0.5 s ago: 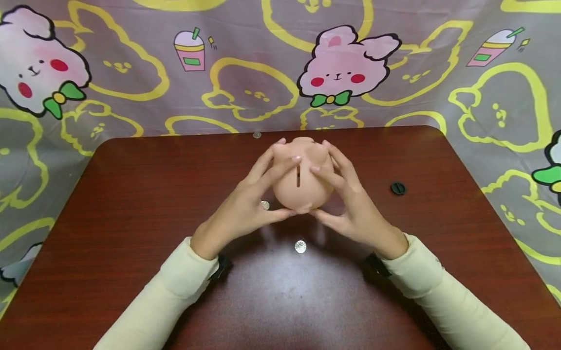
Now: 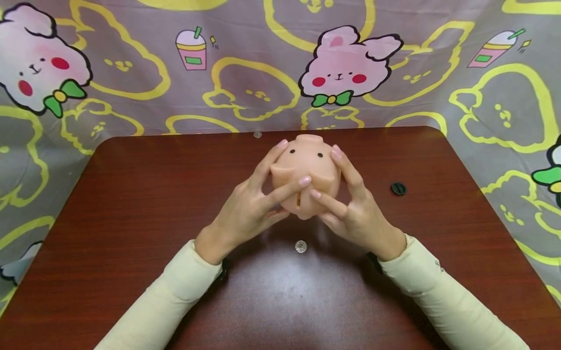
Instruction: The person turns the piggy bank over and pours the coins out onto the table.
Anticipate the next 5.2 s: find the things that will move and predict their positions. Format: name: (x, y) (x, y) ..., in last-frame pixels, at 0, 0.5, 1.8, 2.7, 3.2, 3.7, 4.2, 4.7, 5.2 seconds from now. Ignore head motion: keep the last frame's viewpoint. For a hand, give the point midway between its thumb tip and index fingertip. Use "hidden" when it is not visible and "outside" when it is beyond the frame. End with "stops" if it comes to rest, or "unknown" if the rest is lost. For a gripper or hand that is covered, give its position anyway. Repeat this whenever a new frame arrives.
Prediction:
pink piggy bank: (306, 175) (303, 181) (307, 176) (303, 176) (307, 177) (307, 182) (306, 183) (304, 182) (292, 171)
left hand: (299, 195) (297, 177) (297, 192) (292, 189) (289, 184) (302, 192) (302, 190) (296, 186) (287, 179)
right hand: (313, 200) (315, 177) (312, 193) (312, 194) (317, 190) (315, 188) (314, 188) (313, 186) (302, 177)

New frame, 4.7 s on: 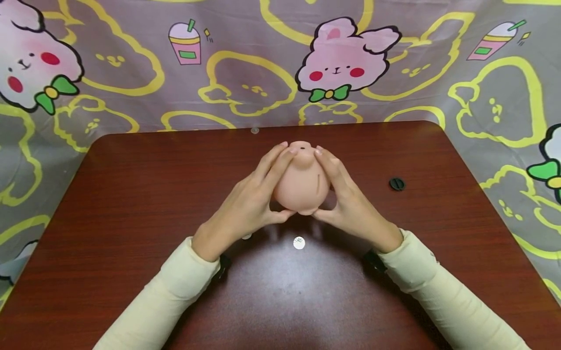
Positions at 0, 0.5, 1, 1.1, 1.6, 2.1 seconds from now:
pink piggy bank: (301, 179) (288, 168) (255, 161) (248, 161) (224, 160) (214, 159)
left hand: (293, 183) (283, 176) (250, 166) (243, 164) (219, 160) (208, 161)
right hand: (310, 183) (298, 174) (263, 164) (255, 161) (228, 156) (213, 156)

